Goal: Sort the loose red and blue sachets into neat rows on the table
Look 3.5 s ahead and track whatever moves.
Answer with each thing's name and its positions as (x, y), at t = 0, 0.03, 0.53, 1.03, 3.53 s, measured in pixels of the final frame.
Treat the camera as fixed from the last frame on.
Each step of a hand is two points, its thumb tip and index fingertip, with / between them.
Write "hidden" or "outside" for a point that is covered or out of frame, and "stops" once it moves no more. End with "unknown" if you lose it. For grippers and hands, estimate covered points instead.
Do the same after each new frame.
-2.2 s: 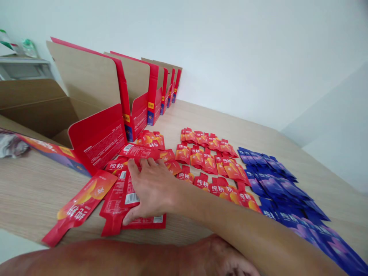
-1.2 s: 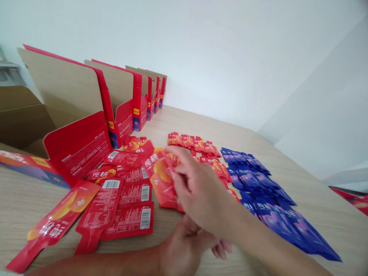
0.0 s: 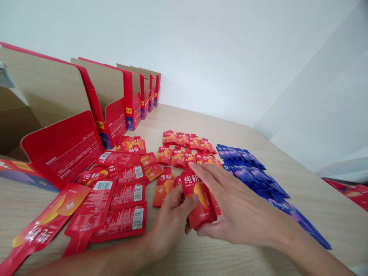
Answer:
small stack of red sachets: (198, 198) (198, 198) (194, 178) (188, 161) hidden
red sachet with orange fruit print: (49, 220) (49, 220) (49, 220) (49, 220) (171, 137)
left hand: (202, 193)/(197, 201) (202, 193)/(197, 201) (189, 179)/(193, 198) (222, 235)/(211, 223) outside
right hand: (198, 225)/(187, 166) (199, 224)/(187, 166) (196, 199)/(186, 150) (172, 164)/(174, 139) (164, 142)/(175, 144)

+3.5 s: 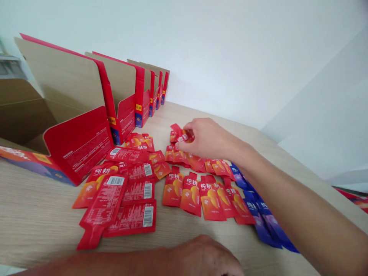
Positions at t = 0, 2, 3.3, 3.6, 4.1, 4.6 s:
red sachet with barcode: (106, 203) (99, 213) (214, 158) (221, 164) (214, 164) (212, 164)
left hand: outside outside (220, 219)/(219, 209) (219, 244)/(229, 223) (218, 252)/(232, 225) (219, 255)/(234, 228)
right hand: (176, 141)/(187, 143) (95, 212)/(105, 211) (211, 166)/(216, 162) (217, 160)/(224, 160) (204, 159)/(212, 157) (202, 160)/(210, 155)

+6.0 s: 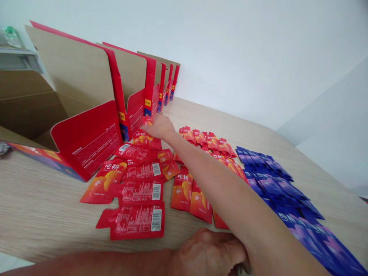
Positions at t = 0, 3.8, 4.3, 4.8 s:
small stack of red sachets: (136, 153) (147, 144) (258, 261) (244, 244)

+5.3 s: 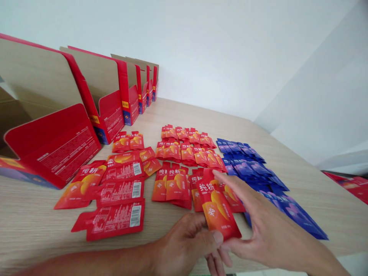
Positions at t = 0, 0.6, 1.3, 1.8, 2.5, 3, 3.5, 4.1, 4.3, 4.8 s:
small stack of red sachets: (219, 209) (212, 213) (215, 222) (213, 197) (195, 191) (195, 188) stops
red sachets with barcode and fruit print: (114, 219) (114, 219) (114, 219) (114, 219) (114, 219) (109, 220) (145, 188) (205, 195) (208, 202) (230, 207)
left hand: (225, 233)/(237, 259) (225, 219)/(220, 224) (231, 231)/(224, 231) outside outside unknown
right hand: (223, 232)/(214, 173) (219, 230)/(200, 188) (222, 243)/(191, 192) (215, 217)/(193, 170) (197, 213)/(181, 170) (113, 248)/(123, 208) (152, 187)/(160, 202) (208, 207)/(212, 171) (212, 236)/(210, 176) (232, 229)/(229, 174)

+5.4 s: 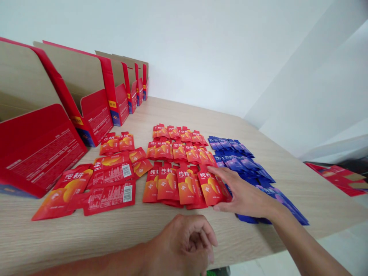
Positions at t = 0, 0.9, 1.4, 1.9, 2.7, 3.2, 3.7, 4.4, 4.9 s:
red sachets with barcode and fruit print: (109, 199) (109, 199) (109, 199) (95, 209) (191, 193) (198, 205) (198, 214) (213, 189) (202, 186)
left hand: (215, 262)/(212, 249) (211, 270)/(215, 256) outside/(218, 275) unknown
right hand: (213, 206)/(206, 168) (217, 207)/(211, 170) (128, 208)/(126, 180) (99, 212)/(105, 212) (196, 192)/(200, 196) (203, 232)/(202, 177) (209, 238)/(193, 186) (215, 203)/(205, 161) (207, 201)/(194, 165)

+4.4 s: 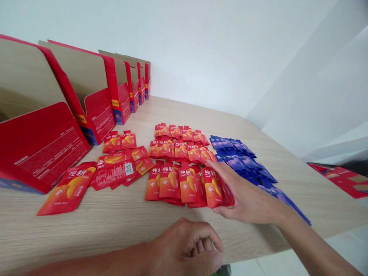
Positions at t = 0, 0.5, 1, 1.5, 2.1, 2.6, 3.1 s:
red sachets with barcode and fruit print: (215, 188) (203, 185) (199, 182) (199, 182) hidden hidden hidden
red sachets with barcode and fruit print: (114, 173) (114, 173) (114, 173) (108, 177) (143, 148) (176, 169) (183, 186)
left hand: (228, 261)/(224, 261) outside/(219, 270) outside/(223, 273) outside (198, 204)/(199, 212) (184, 176)/(186, 193) (193, 187)/(188, 201)
right hand: (217, 202)/(207, 160) (209, 200)/(196, 164) (191, 189)/(186, 165) (113, 187)/(112, 172) (155, 156)/(149, 155) (181, 193)/(180, 149) (184, 209)/(168, 162)

